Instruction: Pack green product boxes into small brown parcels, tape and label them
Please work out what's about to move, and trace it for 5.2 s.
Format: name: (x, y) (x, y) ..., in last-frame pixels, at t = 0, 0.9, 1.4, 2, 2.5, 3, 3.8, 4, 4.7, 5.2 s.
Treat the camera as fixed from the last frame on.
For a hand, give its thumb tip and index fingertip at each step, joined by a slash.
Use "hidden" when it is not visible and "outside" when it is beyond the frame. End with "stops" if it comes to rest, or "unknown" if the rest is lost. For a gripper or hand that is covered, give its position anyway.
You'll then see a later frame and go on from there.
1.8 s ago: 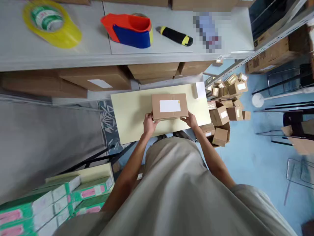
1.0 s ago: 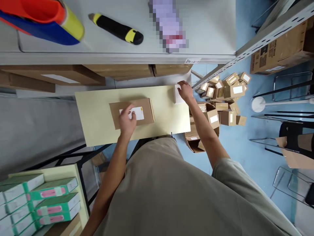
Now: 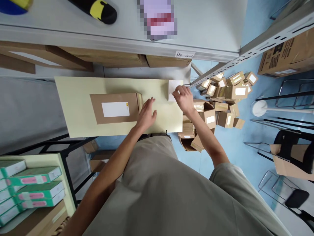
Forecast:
white shipping label: (175, 90) (173, 91) (176, 89) (179, 76) (180, 75) (178, 75) (196, 92) (170, 103) (109, 124) (86, 132)
left hand: (155, 111)/(155, 97) (168, 102)/(169, 96) (167, 100)/(171, 95) (172, 96)/(174, 86) (171, 94)/(172, 87) (177, 95)/(172, 84) (175, 94)/(173, 87) (161, 97)/(160, 105) (79, 148)/(92, 142) (57, 157)/(71, 151)
right hand: (174, 93)/(171, 93) (176, 87)/(173, 84) (173, 100)/(171, 97) (185, 66)/(184, 71) (185, 63)/(185, 69) (183, 61)/(183, 68) (204, 92)/(199, 94) (180, 105)/(178, 108) (109, 114)/(122, 116) (75, 126)/(98, 125)

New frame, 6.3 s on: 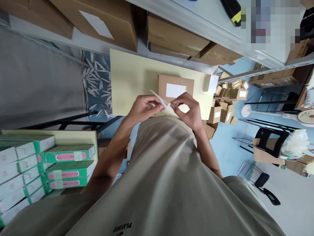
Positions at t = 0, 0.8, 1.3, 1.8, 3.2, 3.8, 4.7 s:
white shipping label: (160, 100) (154, 101) (170, 95) (182, 97) (182, 103) (178, 100) (173, 91)
left hand: (166, 107)/(163, 108) (155, 108)/(154, 109) (110, 90)/(108, 90) (134, 81)/(128, 80) (180, 103)/(175, 102) (172, 98)/(165, 99) (164, 88)/(163, 89)
right hand: (171, 103)/(170, 104) (157, 107)/(156, 107) (184, 101)/(183, 103) (188, 102)/(187, 104) (192, 105)/(191, 107) (189, 99)/(189, 102) (184, 93)/(182, 95)

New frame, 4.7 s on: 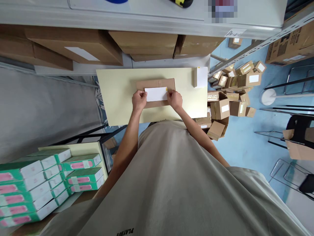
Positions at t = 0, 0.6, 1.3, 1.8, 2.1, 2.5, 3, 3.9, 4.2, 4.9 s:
small brown sealed parcel: (156, 92) (156, 92) (156, 92) (156, 92) (156, 92) (156, 92) (156, 95) (232, 115) (243, 115) hidden
white shipping label: (156, 94) (156, 94) (157, 94) (156, 95) (157, 94) (154, 95) (156, 95) (238, 110) (245, 114) hidden
left hand: (145, 93)/(146, 94) (145, 93)/(146, 94) (146, 93)/(147, 94) (146, 94)/(148, 95) (146, 94)/(146, 93) (148, 110)/(153, 100) (147, 110)/(135, 98) (231, 112)/(232, 100) (237, 111)/(237, 103) (187, 127)/(181, 122)

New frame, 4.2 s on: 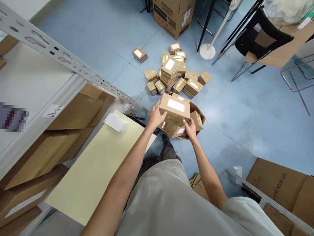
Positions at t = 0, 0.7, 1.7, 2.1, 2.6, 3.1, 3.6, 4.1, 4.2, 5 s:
left hand: (165, 113)/(161, 106) (123, 189)/(127, 178) outside outside outside outside outside outside outside outside
right hand: (184, 119)/(185, 116) (142, 153)/(146, 149) outside outside outside outside outside outside outside (12, 235)/(36, 212)

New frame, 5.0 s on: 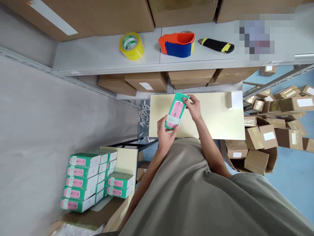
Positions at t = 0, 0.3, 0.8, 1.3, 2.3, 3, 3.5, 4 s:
green product box with pink picture: (177, 111) (178, 112) (175, 111) (171, 114) (176, 116) (177, 116) (175, 118) (172, 127)
left hand: (178, 126)/(168, 116) (172, 127)/(168, 123) (174, 129)/(163, 124) (173, 131)/(166, 128) (171, 126)/(170, 125) (166, 125)/(169, 124) (168, 125)/(172, 124) unknown
right hand: (183, 98)/(183, 98) (184, 98)/(184, 97) (180, 100)/(181, 97) (183, 99)/(179, 98) (180, 98)/(181, 103) (183, 99)/(183, 104) (171, 116)/(172, 109) (170, 137)/(167, 126)

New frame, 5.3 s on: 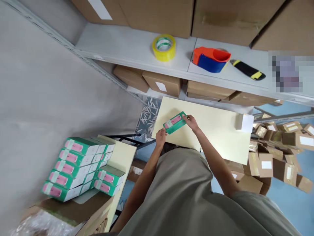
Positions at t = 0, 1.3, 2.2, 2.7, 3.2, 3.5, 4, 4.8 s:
green product box with pink picture: (175, 123) (169, 111) stops
folding brown carton with old label: hidden outside outside outside outside (129, 185) (194, 135) (197, 131)
left hand: (166, 127)/(165, 128) (105, 186)/(111, 178) outside outside outside/(63, 223) (126, 181)/(127, 167) (175, 129)/(174, 121) (183, 135)/(181, 126)
right hand: (182, 115)/(184, 118) (127, 165)/(133, 161) outside outside (120, 203)/(131, 180) (171, 163)/(177, 151) (210, 139)/(210, 135) (210, 131)/(208, 127)

